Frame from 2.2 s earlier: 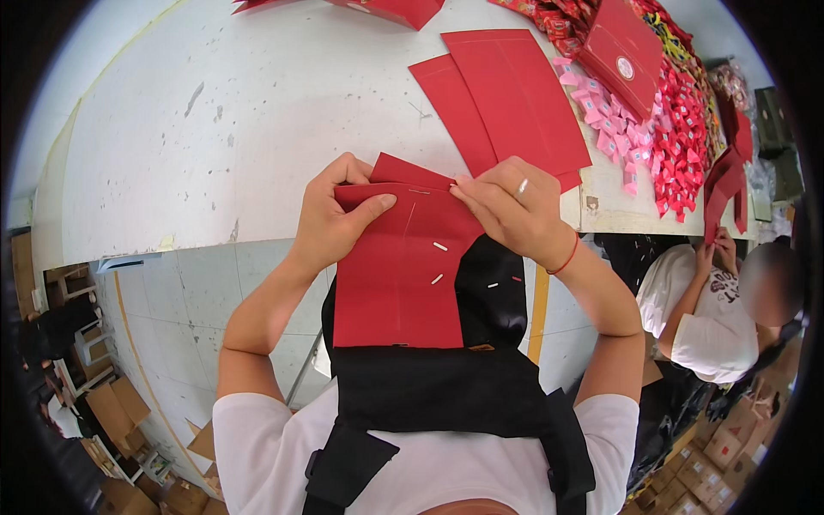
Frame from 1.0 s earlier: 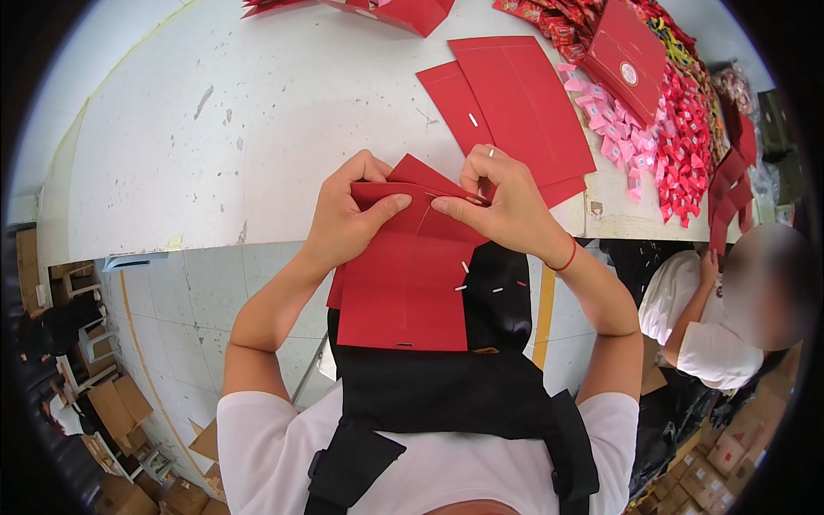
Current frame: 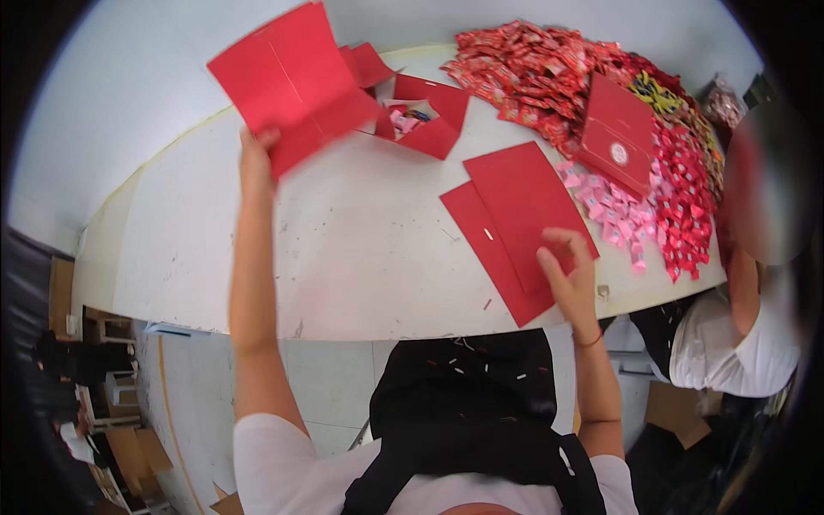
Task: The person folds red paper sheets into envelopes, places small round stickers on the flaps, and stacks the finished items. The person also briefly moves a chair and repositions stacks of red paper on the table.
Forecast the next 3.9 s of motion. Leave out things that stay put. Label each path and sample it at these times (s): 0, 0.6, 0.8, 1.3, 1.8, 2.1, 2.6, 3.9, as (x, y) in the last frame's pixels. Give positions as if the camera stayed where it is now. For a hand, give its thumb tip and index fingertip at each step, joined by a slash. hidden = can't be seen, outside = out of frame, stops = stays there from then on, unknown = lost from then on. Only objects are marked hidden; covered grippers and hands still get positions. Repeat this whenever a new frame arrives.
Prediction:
red paper sheets: (294, 90) (320, 81) stops
red paper sheets: (520, 225) (510, 242) (510, 258) (518, 280) (502, 264) (493, 304) stops
left hand: (263, 130)/(275, 127) (461, 206)/(448, 178) (469, 214)/(469, 202) (448, 255)/(444, 226) (497, 352)/(508, 342) (467, 358)/(471, 354) (430, 348)/(446, 348) (448, 391)/(445, 364)
right hand: (536, 260)/(545, 234) (534, 296)/(555, 233) (542, 300)/(580, 242) (560, 310)/(561, 290) (559, 321)/(551, 297) (535, 359)/(544, 334) (532, 348)/(529, 343) (533, 347)/(532, 341)

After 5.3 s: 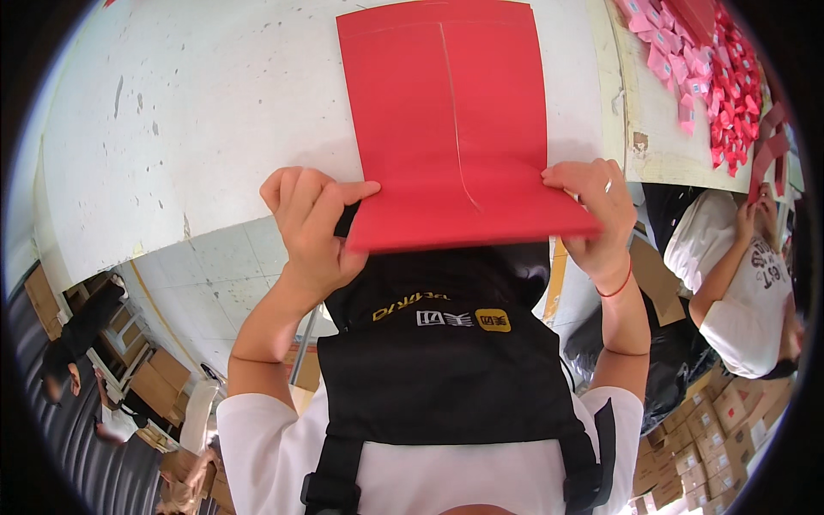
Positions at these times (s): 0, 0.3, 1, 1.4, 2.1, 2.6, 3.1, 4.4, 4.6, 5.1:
red paper sheets: (453, 135) (447, 103) (442, 88) (435, 58) (439, 101) (579, 187) (568, 264) (455, 99) (452, 96) (447, 98)
left hand: (372, 204)/(366, 192) (395, 174)/(366, 178) (482, 100)/(517, 72) (523, 91)/(523, 73) (506, 200)/(497, 191) (442, 200)/(416, 209) (408, 330)/(340, 327) (388, 188)/(408, 167) (377, 189)/(405, 169) (373, 191)/(404, 168)
right hand: (546, 194)/(556, 183) (531, 150)/(560, 133) (525, 137)/(552, 115) (539, 161)/(535, 144) (546, 176)/(539, 170) (666, 233)/(672, 203) (674, 285)/(676, 246) (503, 183)/(517, 176) (529, 180)/(532, 185) (533, 172)/(529, 168)

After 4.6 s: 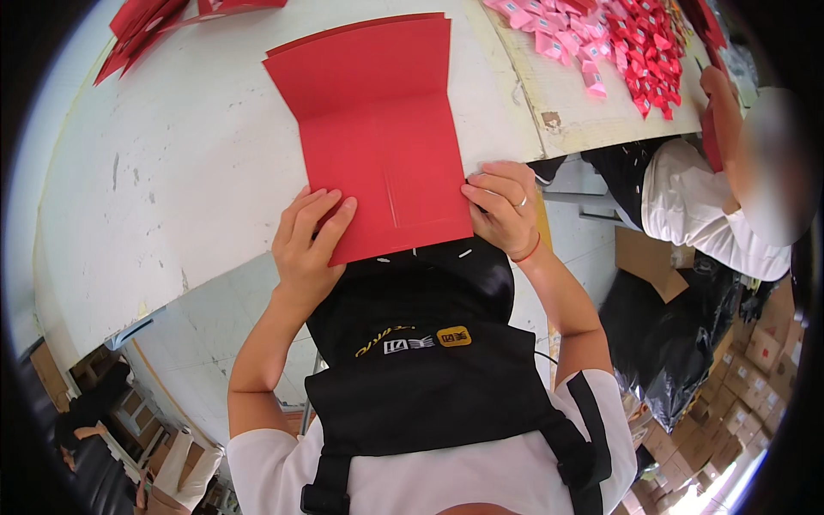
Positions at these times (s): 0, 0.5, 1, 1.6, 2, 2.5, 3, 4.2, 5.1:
red paper sheets: (380, 135) (376, 137) (381, 138) (378, 136) (371, 110) (373, 90) (361, 93) (388, 102) (362, 81)
left hand: (338, 228)/(353, 203) (336, 230)/(352, 202) (339, 231)/(343, 214) (325, 214)/(323, 200) (336, 136)/(288, 95) (349, 119)/(354, 68) (422, 79)/(449, 42) (337, 148)/(332, 144) (363, 172)/(357, 166)
right hand: (466, 189)/(463, 189) (465, 181)/(455, 176) (471, 185)/(463, 174) (469, 182)/(468, 165) (438, 136)/(465, 105) (429, 131)/(457, 117) (442, 157)/(444, 108) (454, 151)/(461, 144) (414, 183)/(415, 143)

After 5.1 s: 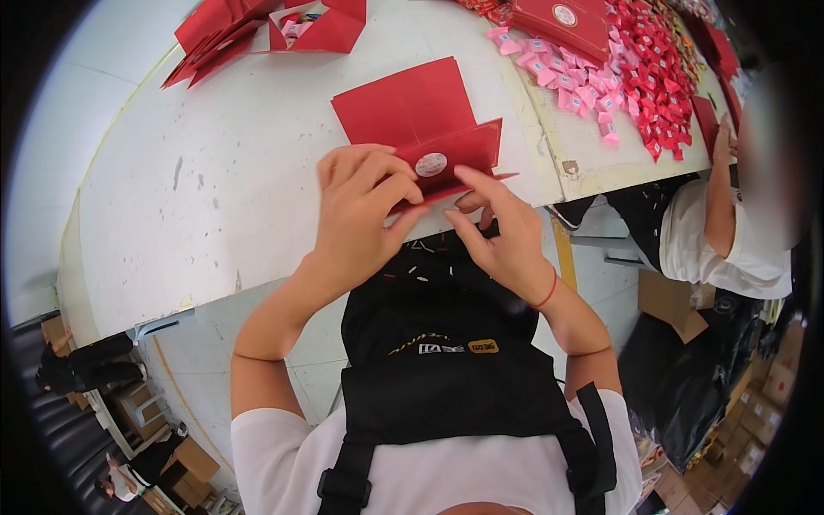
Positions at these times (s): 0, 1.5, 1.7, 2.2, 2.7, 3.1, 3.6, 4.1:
red paper sheets: (418, 131) (429, 137) (424, 134) (418, 143) (421, 158) (418, 160) (415, 155) (414, 149)
left hand: (415, 205)/(413, 199) (407, 187)/(421, 188) (410, 192)/(424, 182) (412, 188)/(419, 165) (410, 180)/(412, 170) (412, 190)/(429, 179) (417, 183)/(432, 170) (423, 173)/(439, 167)
right hand: (455, 217)/(459, 184) (447, 189)/(433, 185) (443, 176)/(438, 171) (455, 232)/(464, 225) (452, 186)/(449, 164) (447, 182)/(449, 168) (451, 174)/(452, 168) (449, 166)/(447, 164)

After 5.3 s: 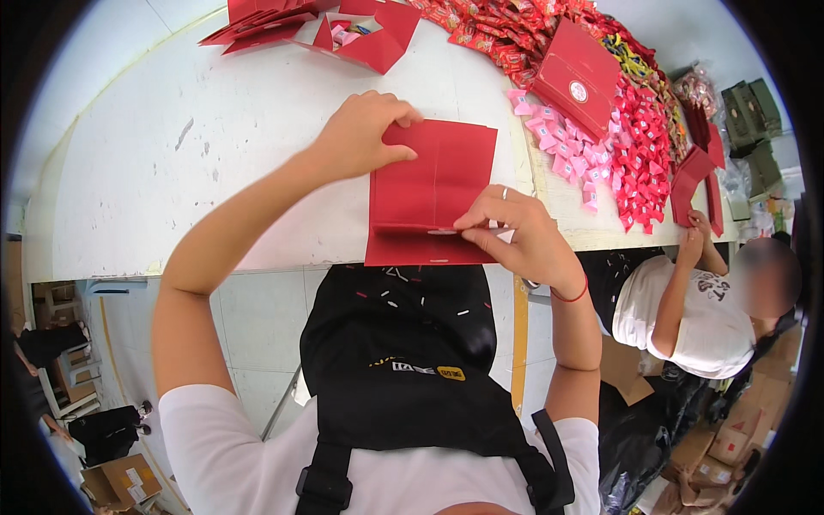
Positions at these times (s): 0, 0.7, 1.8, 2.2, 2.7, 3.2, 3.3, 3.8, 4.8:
red paper sheets: (431, 193) (441, 231) (432, 235) (432, 241) (430, 236) (427, 239) (431, 243) (423, 240) (423, 244)
left hand: (407, 152)/(414, 121) (426, 163)/(429, 157) (405, 167)/(417, 155) (417, 183)/(429, 173) (407, 163)/(424, 154) (400, 175)/(399, 158) (408, 180)/(412, 168) (396, 185)/(416, 167) (418, 174)/(431, 167)
right hand: (472, 236)/(466, 232) (443, 200)/(448, 163) (440, 189)/(441, 165) (441, 171)/(440, 165) (480, 218)/(485, 230) (455, 212)/(457, 210) (457, 210)/(458, 206) (458, 205)/(447, 190) (460, 207)/(447, 196)

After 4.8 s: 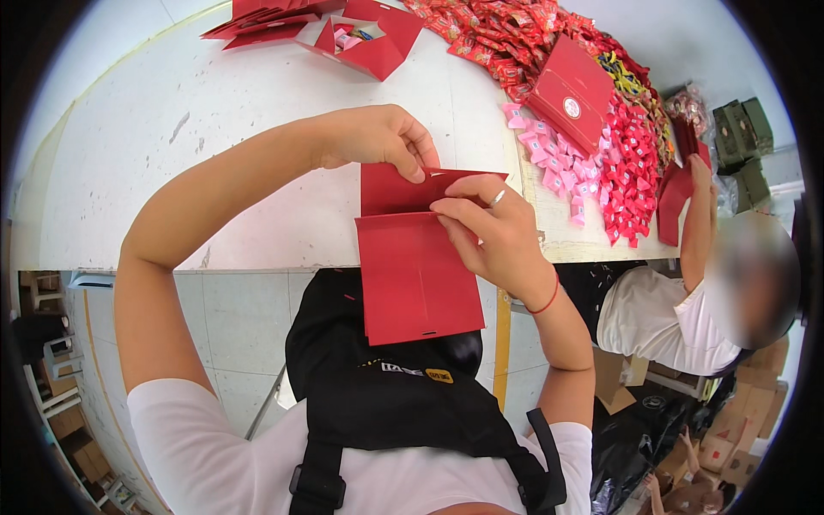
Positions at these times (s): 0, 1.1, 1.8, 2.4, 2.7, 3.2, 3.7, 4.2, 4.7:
red paper sheets: (421, 252) (410, 248) (417, 229) outside (288, 1) outside stops
red paper sheet with round emblem: (572, 93) (572, 93) (572, 93) (572, 93) (572, 93) (576, 84) (459, 115) (391, 184) (405, 183)
red paper sheet with round emblem: hidden hidden hidden hidden hidden hidden (625, 112) (580, 92) (412, 172)
left hand: (415, 182)/(428, 177) (433, 152)/(430, 133) (418, 134)/(418, 111) outside outside (320, 72)/(329, 50) (385, 80)/(386, 43) (339, 144)/(348, 129) (343, 136)/(347, 124)
right hand: (454, 218)/(443, 206) (499, 259)/(505, 259) (465, 168)/(471, 165) (531, 190)/(551, 167) (556, 132)/(578, 105) (556, 120)/(561, 117) (551, 167)/(538, 147) (561, 119)/(567, 107) (505, 181)/(509, 168)

